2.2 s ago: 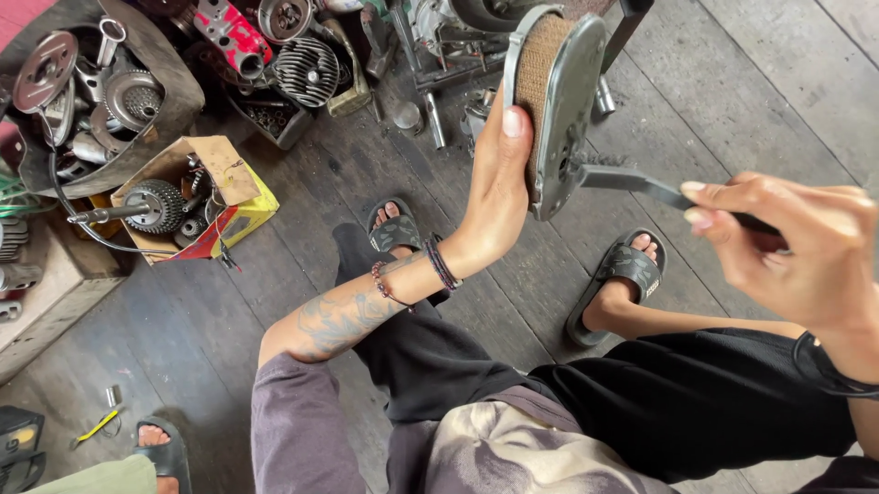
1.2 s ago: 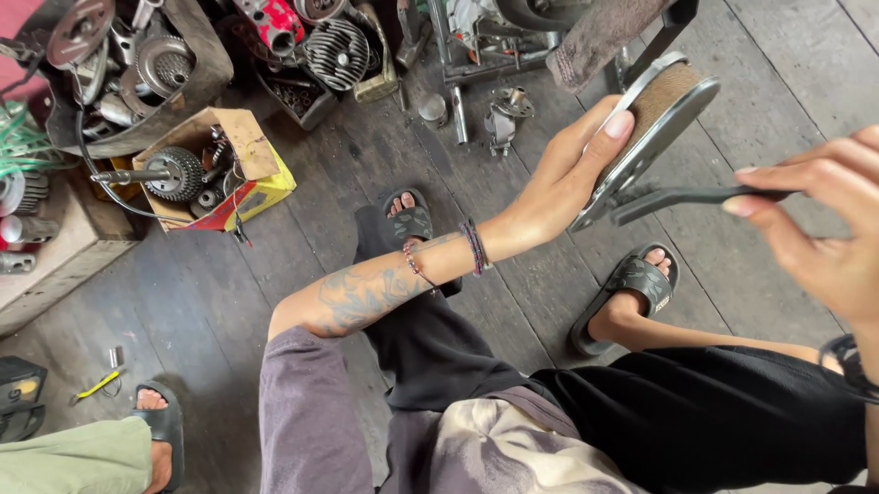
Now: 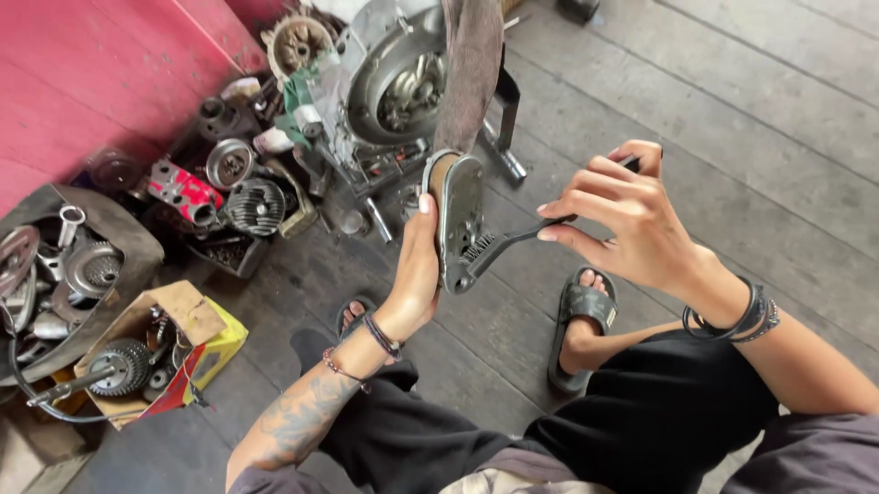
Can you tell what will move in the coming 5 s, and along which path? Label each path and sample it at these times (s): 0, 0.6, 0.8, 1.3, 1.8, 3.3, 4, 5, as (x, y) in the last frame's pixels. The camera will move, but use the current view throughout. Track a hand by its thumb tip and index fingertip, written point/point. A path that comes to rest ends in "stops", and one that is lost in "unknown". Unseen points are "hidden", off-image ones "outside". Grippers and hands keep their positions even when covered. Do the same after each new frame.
oval metal air filter: (456, 220) (458, 220) (459, 210) (443, 203) (458, 199) (451, 202) (442, 199) (405, 205)
black-handled wire brush: (547, 222) (552, 217) (568, 208) (568, 210) (554, 224) (556, 222) (551, 220) (503, 286)
left hand: (425, 197)/(473, 193) (427, 199)/(475, 191) (426, 191)/(480, 200) (403, 191)/(466, 197) (415, 191)/(471, 187) (415, 210)/(435, 159) (403, 205)/(433, 163) (388, 254)/(383, 167)
right hand: (536, 227)/(548, 219) (542, 215)/(551, 206) (550, 218)/(565, 204) (550, 205)/(564, 205) (539, 227)/(556, 220) (561, 226)/(579, 203) (557, 223)/(575, 205) (499, 287)/(529, 299)

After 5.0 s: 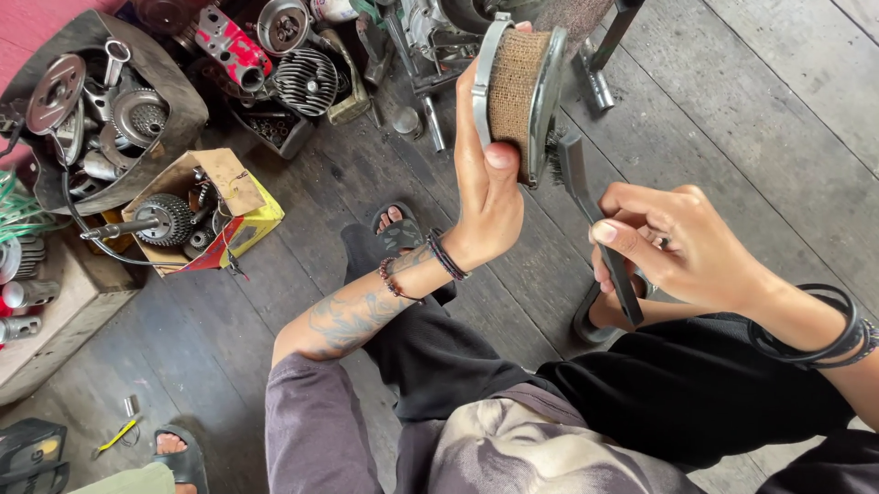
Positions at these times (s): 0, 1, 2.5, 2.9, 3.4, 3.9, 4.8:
oval metal air filter: (522, 99) (547, 114) (551, 117) (545, 113) (551, 114) (556, 118) (558, 120)
black-handled wire brush: (599, 226) (612, 201) (682, 156) (694, 140) (679, 154) (682, 161) (672, 167)
left hand: (493, 158)/(499, 42) (507, 173)/(528, 67) (514, 142)/(536, 68) (509, 132)/(530, 67) (512, 132)/(536, 73) (517, 137)/(540, 71) (512, 152)/(544, 85)
right hand: (595, 226)/(625, 248) (609, 197)/(633, 225) (681, 157)/(720, 153) (697, 137)/(740, 139) (671, 155)/(709, 155) (670, 156)/(710, 159) (651, 165)/(689, 167)

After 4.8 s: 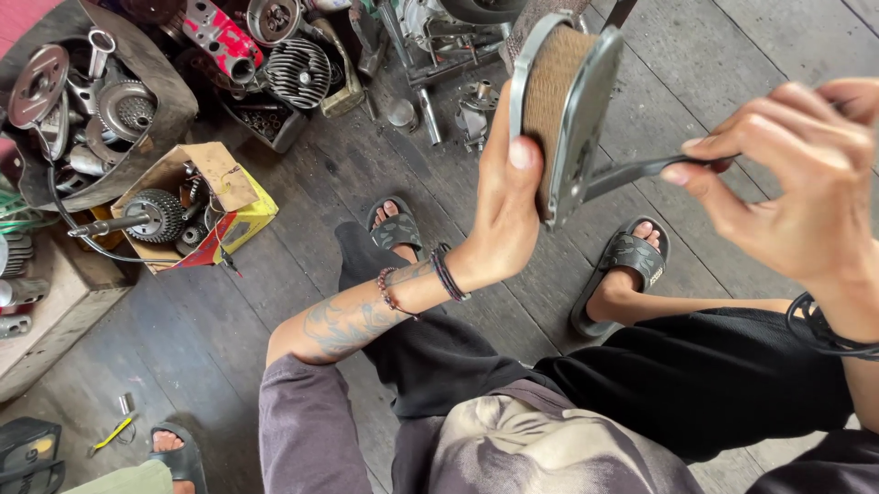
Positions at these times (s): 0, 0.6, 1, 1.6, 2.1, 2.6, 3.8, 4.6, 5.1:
oval metal air filter: (566, 114) (566, 115) (579, 117) (581, 118) (578, 114) (547, 77) (555, 80) (547, 80) (551, 87)
black-handled wire brush: (680, 162) (702, 155) (700, 166) (705, 163) (746, 136) (631, 200) (612, 189) (608, 199) (613, 211)
left hand: (518, 148)/(551, 76) (523, 141)/(558, 71) (535, 141)/(571, 74) (534, 142)/(572, 70) (533, 131)/(566, 65) (504, 101)/(545, 55) (529, 134)/(505, 48) (524, 129)/(504, 48) (523, 140)/(525, 34)
right hand: (659, 159)/(697, 162) (706, 158)/(747, 145) (699, 170)/(739, 161) (716, 175)/(761, 158) (761, 141)/(798, 127) (628, 226)/(616, 218) (608, 214)/(604, 206) (608, 220)/(597, 214) (616, 231)/(607, 228)

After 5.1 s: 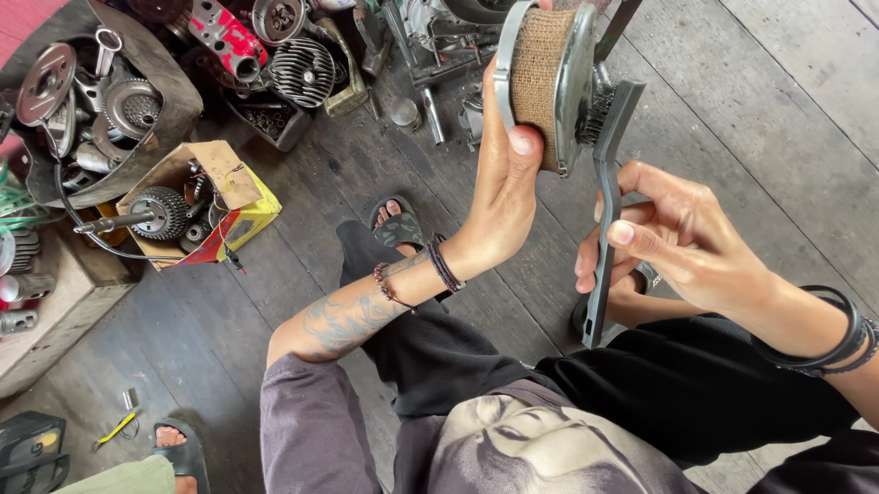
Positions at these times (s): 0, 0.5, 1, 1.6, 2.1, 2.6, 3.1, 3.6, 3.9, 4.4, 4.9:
oval metal air filter: (547, 85) (542, 84) (537, 83) (576, 93) (586, 103) (571, 85) (582, 78) (564, 80) (571, 87) (564, 87) (564, 87)
black-handled wire brush: (610, 210) (615, 212) (726, 127) (723, 140) (703, 163) (695, 144) (706, 140) (635, 202) (658, 203) stops
left hand: (517, 138)/(522, 32) (514, 144)/(511, 43) (484, 94)/(540, 49) (533, 127)/(535, 38) (542, 132)/(547, 45) (529, 104)/(549, 29) (532, 104)/(539, 25) (521, 98)/(548, 31) (526, 102)/(564, 51) (521, 97)/(563, 62) (524, 96)/(558, 54)
right hand: (613, 229)/(605, 227) (616, 232)/(610, 230) (737, 134)/(715, 103) (751, 147)/(783, 128) (721, 167)/(750, 157) (709, 146)/(740, 144) (717, 140)/(748, 135) (631, 211)/(639, 230) (652, 203)/(666, 226) (658, 203)/(680, 236) (655, 207)/(685, 239)

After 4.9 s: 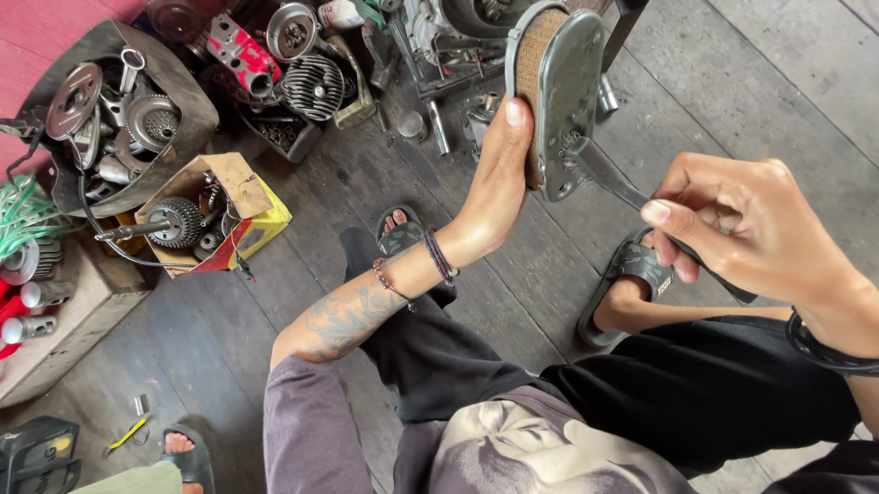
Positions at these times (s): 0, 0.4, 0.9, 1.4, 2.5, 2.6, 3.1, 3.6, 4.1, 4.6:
oval metal air filter: (556, 99) (561, 103) (577, 114) (549, 97) (534, 88) (538, 91) (553, 94) (527, 87) (536, 87) (565, 96)
black-handled wire brush: (652, 213) (689, 183) (786, 113) (664, 183) (658, 201) (666, 197) (684, 194) (672, 205) (679, 204) (697, 213)
left hand: (518, 108)/(551, 68) (506, 92)/(567, 79) (517, 90)/(595, 101) (491, 93)/(567, 79) (477, 87)/(536, 59) (479, 89)/(553, 73) (493, 85)/(564, 72) (480, 103)/(512, 48) (483, 98)/(540, 64) (502, 94)/(577, 93)
right hand: (646, 212)/(675, 243) (683, 185)/(690, 185) (813, 170)/(805, 143) (704, 209)/(684, 179) (700, 216)/(675, 205) (711, 205)/(683, 185) (727, 211)/(699, 187) (712, 219)/(688, 199) (716, 215)/(689, 197) (732, 222)/(706, 206)

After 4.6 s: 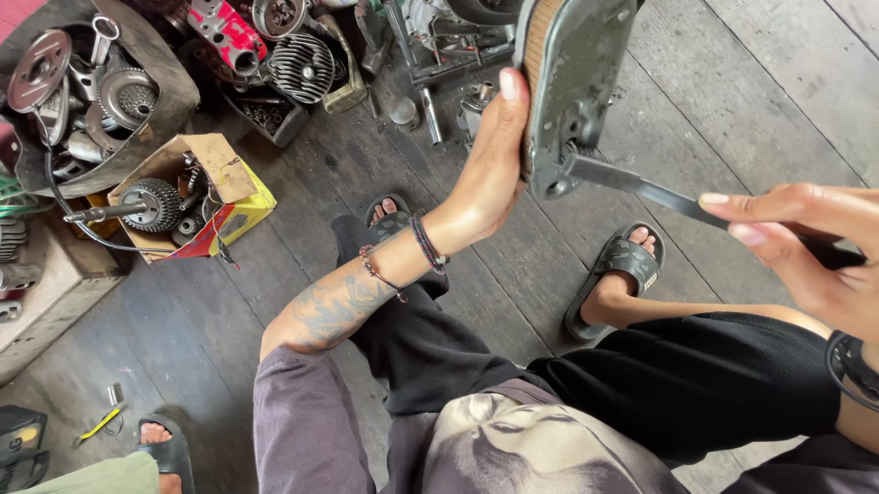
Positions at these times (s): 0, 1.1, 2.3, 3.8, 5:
oval metal air filter: (574, 85) (598, 121) (561, 208) (556, 209) (562, 213)
black-handled wire brush: (700, 210) (705, 161) (662, 193) (646, 223) (651, 221)
left hand: (511, 80)/(585, 82) (561, 86)/(618, 114) (525, 198)/(558, 132) (519, 201)/(553, 140) (530, 203)/(559, 146)
right hand: (735, 220)/(710, 204) (690, 170)/(756, 157) (617, 218)/(721, 177) (572, 233)/(677, 212) (581, 226)/(671, 207)

